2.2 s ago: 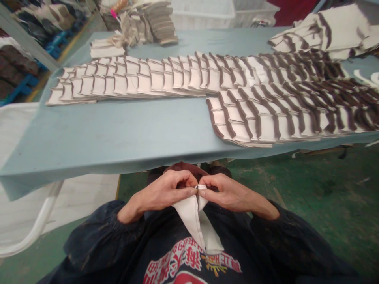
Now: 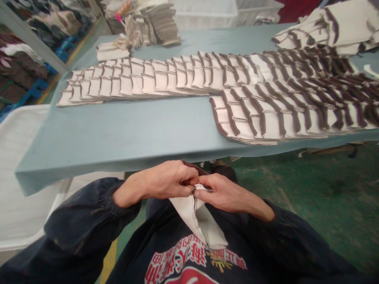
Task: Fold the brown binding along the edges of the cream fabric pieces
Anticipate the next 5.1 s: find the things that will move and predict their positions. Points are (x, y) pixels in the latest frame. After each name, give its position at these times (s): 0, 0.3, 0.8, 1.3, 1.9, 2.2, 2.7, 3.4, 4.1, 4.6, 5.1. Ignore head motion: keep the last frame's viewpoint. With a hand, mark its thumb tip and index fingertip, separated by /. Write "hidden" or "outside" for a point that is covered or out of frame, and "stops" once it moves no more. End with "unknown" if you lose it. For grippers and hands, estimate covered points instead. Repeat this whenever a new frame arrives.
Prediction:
left hand: (187, 189)/(187, 192) (192, 188)/(190, 191) (196, 181)/(190, 188) (196, 186)/(191, 192) (196, 192)/(193, 196) (196, 197)/(193, 201) (198, 201)/(194, 205) (199, 203)/(196, 205) (198, 202)/(196, 203) (194, 199)/(194, 200) (194, 198)/(194, 201)
right hand: (197, 193)/(201, 198) (198, 191)/(205, 198) (200, 185)/(209, 190) (201, 188)/(207, 194) (201, 195)/(207, 201) (202, 200)/(208, 205) (202, 206)/(206, 210) (203, 208)/(208, 212) (198, 208)/(205, 211) (192, 200)/(197, 208) (194, 199)/(197, 205)

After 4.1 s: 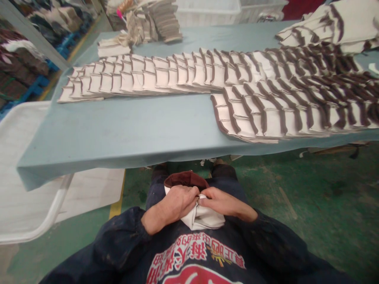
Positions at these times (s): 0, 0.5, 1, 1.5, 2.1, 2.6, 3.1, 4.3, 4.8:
right hand: (198, 205)/(204, 208) (192, 197)/(197, 205) (194, 196)/(196, 202) stops

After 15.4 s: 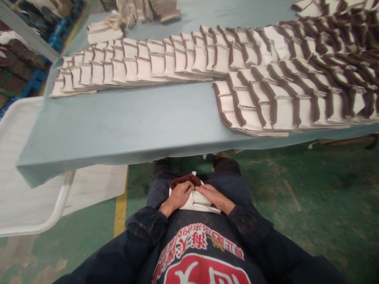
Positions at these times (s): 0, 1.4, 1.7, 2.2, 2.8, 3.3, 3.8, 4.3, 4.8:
cream fabric piece with brown lining: (194, 195) (194, 194) (194, 194) (194, 194) (194, 194) (194, 194) (196, 192) (201, 211) (199, 217)
left hand: (194, 187)/(194, 191) (195, 184)/(193, 189) (196, 184)/(193, 189) (196, 185)/(193, 189) (195, 184)/(193, 189) (196, 184)/(193, 190) (194, 172)/(187, 180) (201, 181)/(184, 195) (199, 188)/(180, 202)
right hand: (195, 187)/(196, 192) (195, 187)/(195, 192) (194, 187)/(195, 192) (194, 187)/(195, 192) (194, 187)/(195, 192) (194, 187)/(195, 192) (193, 179)/(201, 185) (203, 192)/(221, 199) (196, 198)/(206, 205)

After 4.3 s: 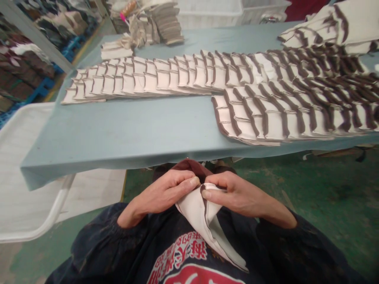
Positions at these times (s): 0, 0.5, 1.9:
left hand: (202, 181)/(186, 195) (200, 188)/(183, 201) (194, 193)/(190, 199)
right hand: (204, 193)/(220, 199) (197, 199)/(206, 206) (196, 201)/(207, 203)

